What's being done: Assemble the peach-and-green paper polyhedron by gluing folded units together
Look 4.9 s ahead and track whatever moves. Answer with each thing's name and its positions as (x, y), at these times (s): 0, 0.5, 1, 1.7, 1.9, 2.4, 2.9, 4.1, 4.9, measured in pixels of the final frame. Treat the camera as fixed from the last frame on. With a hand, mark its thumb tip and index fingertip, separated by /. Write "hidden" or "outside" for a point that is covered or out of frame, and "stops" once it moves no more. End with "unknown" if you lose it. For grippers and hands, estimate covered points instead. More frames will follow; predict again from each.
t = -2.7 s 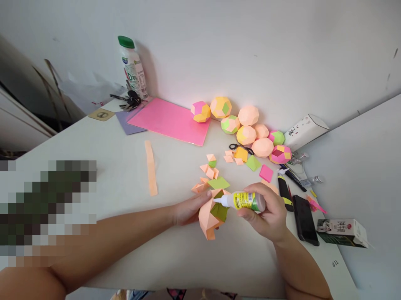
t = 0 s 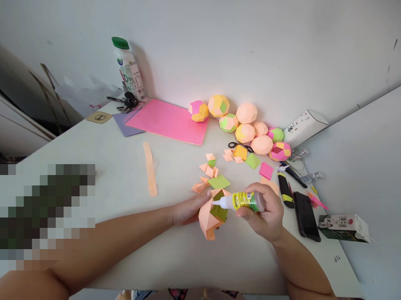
peach-and-green paper polyhedron: (212, 215) (212, 215) (212, 215) (212, 215) (211, 216) (210, 218) (209, 218) (207, 221) (204, 186)
glue bottle with yellow label: (242, 201) (241, 201) (242, 200) (240, 194) (239, 193) (239, 205) (236, 220) (251, 181) (260, 175)
left hand: (214, 190)/(230, 203) (214, 190)/(229, 205) (214, 191)/(230, 205) (211, 184)/(231, 203) (211, 186)/(231, 200) (210, 186)/(230, 207) (210, 184)/(231, 207) (205, 185)/(230, 208) (196, 163)/(217, 175)
right hand: (238, 212)/(245, 195) (236, 211)/(244, 195) (237, 212)/(245, 195) (242, 193)/(245, 185) (241, 194)/(243, 185) (240, 212)/(240, 198) (240, 223)/(232, 228) (260, 191)/(254, 181) (259, 176)/(252, 172)

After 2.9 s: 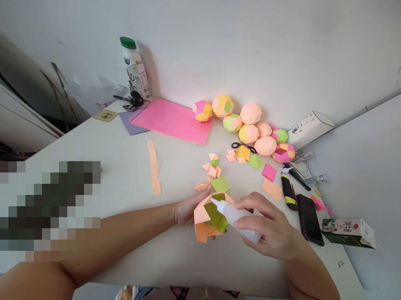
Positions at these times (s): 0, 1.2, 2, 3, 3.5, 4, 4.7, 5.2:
peach-and-green paper polyhedron: (212, 217) (210, 221) (207, 186) (232, 225) (216, 201) (220, 199) (225, 191) (221, 201)
glue bottle with yellow label: (239, 221) (257, 183) (272, 179) (278, 217) (256, 204) (260, 203) (259, 192) (248, 202)
left hand: (214, 184)/(233, 208) (208, 185)/(232, 208) (199, 163)/(220, 175) (227, 197)/(241, 207) (208, 189)/(213, 180) (205, 189)/(215, 180) (225, 216)/(222, 191) (218, 209)/(217, 180)
right hand: (244, 224)/(235, 228) (265, 193)/(258, 182) (264, 177)/(256, 173) (260, 231)/(248, 222) (244, 211)/(235, 213) (251, 215)/(243, 211) (242, 203)/(232, 196) (234, 216)/(221, 209)

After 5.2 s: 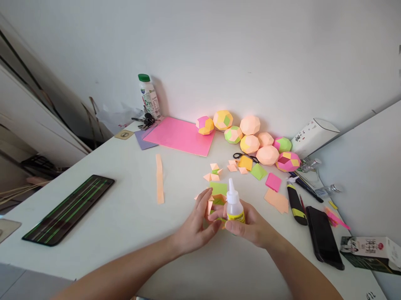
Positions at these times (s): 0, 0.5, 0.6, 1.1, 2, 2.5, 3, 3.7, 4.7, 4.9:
peach-and-green paper polyhedron: (216, 210) (217, 221) (216, 221) (214, 216) (223, 249) (224, 266) (221, 240) (222, 258) (219, 238) (219, 242)
glue bottle with yellow label: (234, 209) (239, 213) (250, 209) (252, 197) (244, 193) (246, 197) (246, 197) (246, 197) (256, 188) (265, 207)
folded peach paper unit: (205, 200) (205, 200) (205, 200) (205, 200) (205, 200) (205, 200) (223, 193) (229, 213) (220, 199) (221, 202)
left hand: (216, 219)/(214, 189) (204, 208)/(217, 200) (203, 208)/(217, 201) (200, 209)/(216, 198) (212, 231)/(231, 221) (219, 244)/(238, 236) (208, 223)/(224, 213) (213, 233)/(230, 234) (209, 219)/(224, 214) (210, 221)/(225, 216)
right hand: (225, 225)/(214, 218) (229, 227)/(219, 221) (237, 222)/(230, 217) (240, 206)/(243, 199) (245, 198)/(249, 197) (205, 204)/(208, 199) (223, 195)/(226, 200) (228, 207)/(233, 216) (251, 195)/(254, 184) (258, 212)/(265, 198)

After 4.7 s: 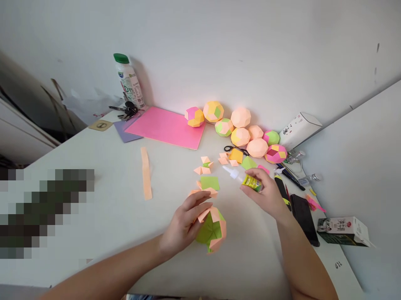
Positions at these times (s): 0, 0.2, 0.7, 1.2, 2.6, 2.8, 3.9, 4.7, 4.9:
peach-and-green paper polyhedron: (211, 229) (211, 233) (212, 234) (213, 235) (213, 235) (213, 236) (213, 238) (211, 227) (206, 214)
glue bottle with yellow label: (247, 179) (255, 196) (242, 208) (241, 212) (238, 214) (239, 214) (231, 185) stops
folded peach paper unit: (211, 192) (213, 194) (214, 196) (214, 196) (214, 196) (214, 196) (213, 197) (224, 195) (228, 197)
left hand: (200, 211)/(215, 205) (202, 213)/(217, 207) (203, 217)/(219, 212) (202, 218)/(219, 213) (203, 219)/(220, 214) (203, 219)/(220, 214) (204, 223)/(218, 216) (199, 215)/(212, 208) (195, 204)/(206, 196)
right hand: (242, 186)/(245, 175) (249, 202)/(256, 188) (234, 212)/(241, 202) (232, 216)/(238, 206) (230, 218)/(235, 213) (229, 217)/(235, 211) (225, 193)/(224, 198) (229, 200)/(234, 206) (231, 203)/(232, 209)

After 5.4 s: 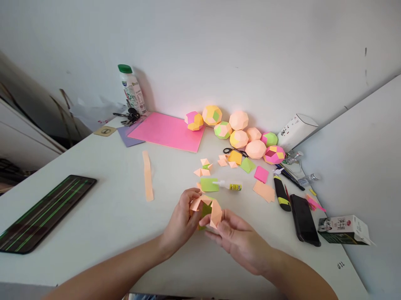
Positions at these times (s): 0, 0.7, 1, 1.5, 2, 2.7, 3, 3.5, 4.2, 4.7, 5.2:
peach-and-green paper polyhedron: (206, 212) (210, 206) (210, 213) stops
folded peach paper unit: (216, 213) (224, 196) (219, 199) (213, 206) stops
left hand: (199, 204)/(200, 197) (215, 225)/(208, 190) (213, 248)/(210, 186) (214, 240)/(210, 187) (214, 243)/(211, 188) (214, 242)/(210, 188) (214, 241)/(210, 188) (213, 243)/(210, 188) (214, 243)/(211, 188) (215, 243)/(212, 188) (211, 231)/(209, 188)
right hand: (220, 219)/(212, 221) (226, 202)/(221, 206) (224, 205)/(222, 210) (217, 211)/(223, 215) (216, 213)/(221, 214) stops

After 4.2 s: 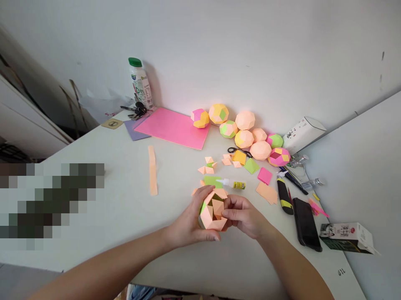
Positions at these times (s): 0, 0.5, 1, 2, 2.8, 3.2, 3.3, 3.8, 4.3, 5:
left hand: (218, 242)/(217, 187) (219, 242)/(217, 187) (215, 230)/(215, 186) (218, 226)/(218, 188) unknown
right hand: (221, 211)/(226, 213) (221, 212)/(226, 214) (221, 210)/(225, 212) (222, 205)/(223, 209) (223, 205)/(219, 207) (223, 205)/(223, 208) (222, 205)/(223, 208) (222, 205)/(219, 206) (221, 205)/(223, 210) (225, 219)/(222, 219)

